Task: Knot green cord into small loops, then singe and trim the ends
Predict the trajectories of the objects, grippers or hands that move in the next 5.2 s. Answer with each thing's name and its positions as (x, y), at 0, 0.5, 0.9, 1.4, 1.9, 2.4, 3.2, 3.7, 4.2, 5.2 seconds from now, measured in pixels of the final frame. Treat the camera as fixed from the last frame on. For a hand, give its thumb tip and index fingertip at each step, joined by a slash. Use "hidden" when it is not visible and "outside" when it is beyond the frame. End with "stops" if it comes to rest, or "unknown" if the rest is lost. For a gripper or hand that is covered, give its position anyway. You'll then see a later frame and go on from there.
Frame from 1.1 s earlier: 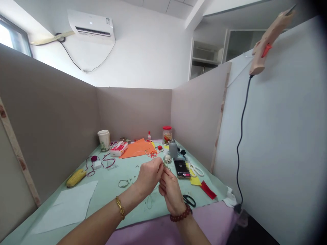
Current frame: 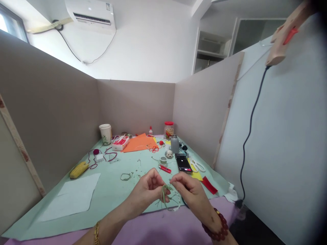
green braided cord with beads: (166, 193) (164, 200) (159, 202) (159, 200) (160, 180) (160, 179) (164, 180) (171, 191) (163, 195) (152, 184)
left hand: (169, 188)/(163, 185) (166, 192)/(165, 192) (163, 194)/(162, 194) (155, 195)/(158, 193) (155, 178)/(158, 179) (158, 178)/(160, 176) (163, 176)/(165, 176) (176, 181)/(177, 188) (165, 187)/(165, 189) (150, 180)/(155, 179)
right hand: (173, 181)/(172, 187) (170, 181)/(166, 188) (167, 181)/(164, 188) (166, 183)/(168, 191) (162, 187)/(156, 189) (166, 186)/(158, 181) (165, 185)/(164, 191) (167, 186)/(171, 188) (170, 178)/(169, 185) (156, 183)/(154, 183)

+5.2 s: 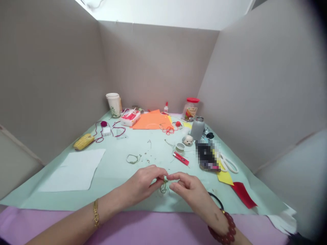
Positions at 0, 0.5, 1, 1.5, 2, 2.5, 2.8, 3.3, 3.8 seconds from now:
green braided cord with beads: (165, 185) (164, 182) (163, 184) (164, 179) (167, 177) (165, 176) (165, 177) (162, 183) (162, 181)
left hand: (162, 179)/(170, 179) (161, 177)/(168, 180) (163, 178)/(166, 181) (160, 173)/(165, 173) (166, 176)/(165, 180) (164, 173)/(162, 178) (163, 176)/(163, 180) (167, 183)/(162, 185) (165, 182)/(162, 184)
right hand: (171, 184)/(167, 182) (168, 178)/(168, 183) (171, 180)/(168, 187) (171, 181)/(169, 187) (172, 180)/(169, 185) (173, 180)/(168, 183) (170, 183)/(166, 190) (169, 177)/(166, 184) (168, 176)/(167, 184)

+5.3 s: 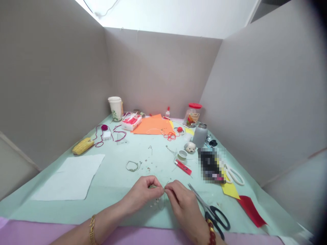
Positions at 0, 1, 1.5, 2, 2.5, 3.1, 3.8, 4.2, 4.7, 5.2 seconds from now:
green braided cord with beads: (160, 192) (152, 180) (151, 179) (144, 172) (144, 167) (155, 164) (159, 167) stops
red lighter: (183, 167) (183, 167) (183, 167) (179, 167) (181, 176) (174, 185) (172, 183) stops
left hand: (162, 190)/(159, 193) (153, 182)/(154, 185) (151, 180)/(153, 183) (147, 173)/(147, 175) (148, 166)/(148, 168) (160, 166)/(159, 168) (164, 169)/(163, 170) stops
right hand: (168, 188)/(165, 196) (161, 180)/(160, 187) (163, 177)/(159, 181) (183, 170)/(183, 173) (176, 175)/(175, 177) (173, 169)/(169, 189) (171, 170)/(167, 186) stops

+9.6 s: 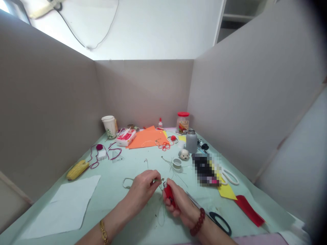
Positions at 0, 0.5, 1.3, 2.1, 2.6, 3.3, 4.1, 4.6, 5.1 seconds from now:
left hand: (157, 181)/(159, 185) (157, 181)/(159, 185) (158, 181)/(159, 185) (155, 178)/(158, 180) (156, 178)/(154, 177) (156, 177)/(157, 178) (156, 178)/(157, 178) (156, 177)/(157, 179) (156, 174)/(158, 177)

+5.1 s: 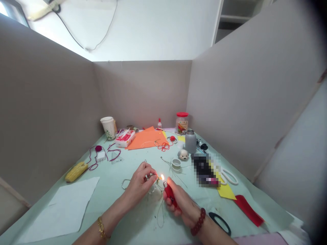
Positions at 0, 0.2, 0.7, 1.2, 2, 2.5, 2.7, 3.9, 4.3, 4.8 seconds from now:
green braided cord with beads: (154, 181) (154, 181) (154, 181) (156, 182) (153, 182) (154, 179) (154, 180) (144, 172) (145, 171) (141, 173)
red lighter: (169, 192) (169, 192) (169, 192) (169, 192) (169, 192) (169, 193) (169, 193) (177, 189) (179, 188) (180, 177)
left hand: (155, 175)/(157, 178) (155, 174)/(157, 178) (156, 175)/(158, 177) (157, 175)/(157, 178) (155, 173)/(155, 176) (154, 172)/(152, 170) (155, 173)/(151, 171) (147, 165)/(146, 166) (147, 165)/(146, 165) (145, 166)/(144, 166)
right hand: (167, 178)/(165, 197) (167, 178)/(165, 198) (167, 178)/(164, 197) (167, 178)/(164, 198) (167, 178)/(164, 198) (167, 178)/(165, 198) (167, 178)/(165, 198) (175, 174)/(173, 193) (177, 172)/(174, 190) (191, 194)/(190, 188)

